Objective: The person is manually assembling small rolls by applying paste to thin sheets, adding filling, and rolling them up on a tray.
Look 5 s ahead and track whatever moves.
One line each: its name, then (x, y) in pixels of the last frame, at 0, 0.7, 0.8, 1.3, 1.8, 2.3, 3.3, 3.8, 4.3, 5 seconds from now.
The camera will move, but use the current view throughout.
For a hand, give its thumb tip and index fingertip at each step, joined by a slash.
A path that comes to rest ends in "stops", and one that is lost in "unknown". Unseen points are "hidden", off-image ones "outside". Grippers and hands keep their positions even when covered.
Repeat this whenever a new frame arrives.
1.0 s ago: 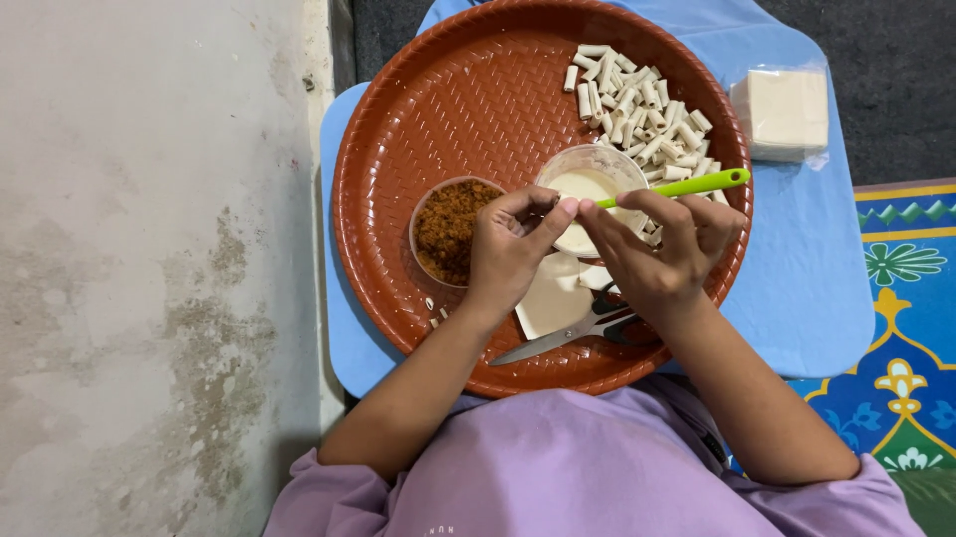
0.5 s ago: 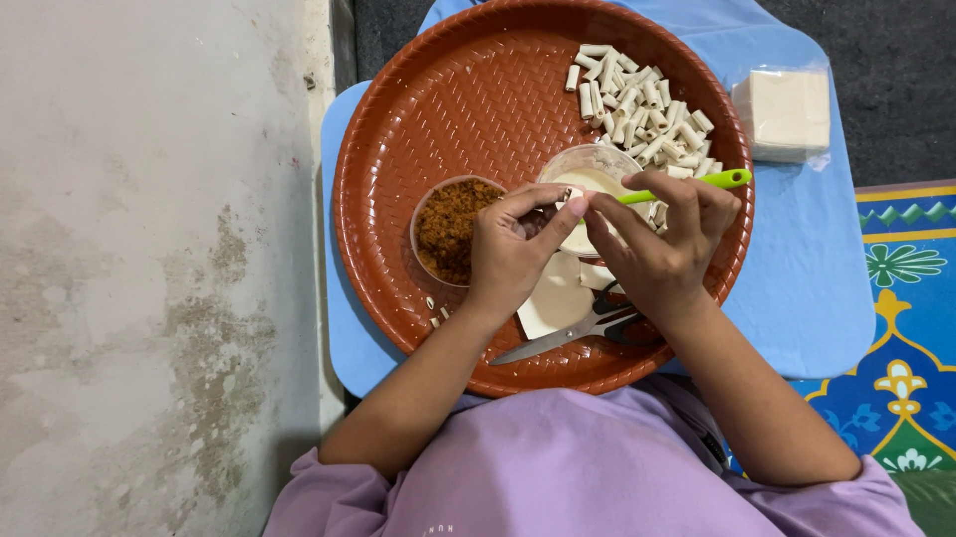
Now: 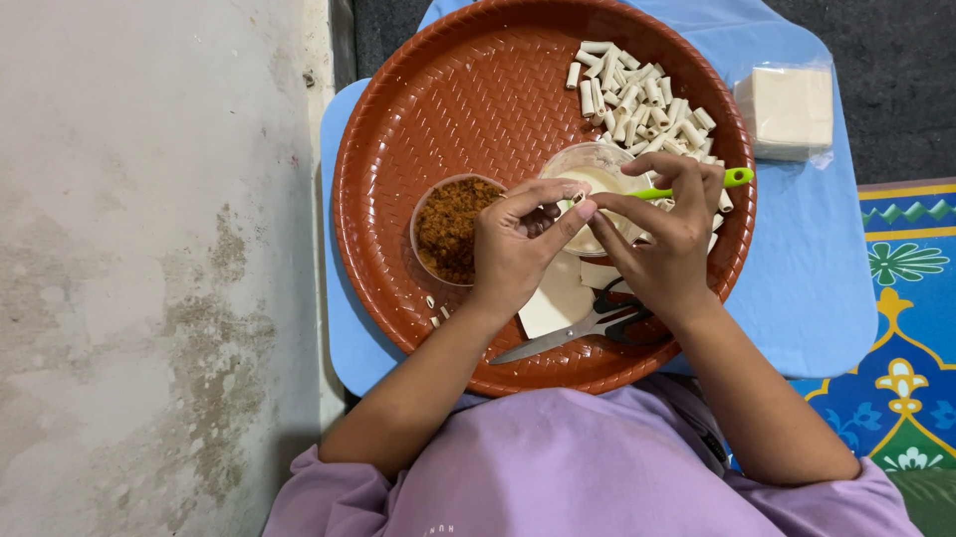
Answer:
left hand: (596, 209)/(582, 196) (587, 208)/(583, 190) (587, 205)/(580, 183) (584, 206)/(581, 185) (572, 199)/(570, 192) (562, 194)/(560, 188) (558, 194)/(560, 188) (578, 212)/(574, 200) (581, 218)/(578, 206) (554, 202)/(549, 173)
right hand: (591, 198)/(593, 199) (585, 203)/(594, 196) (584, 204)/(596, 196) (592, 199)/(594, 198) (595, 194)/(610, 190) (598, 193)/(605, 200) (596, 205)/(596, 200) (583, 215)/(595, 194) (591, 208)/(604, 170) (725, 198)/(775, 165)

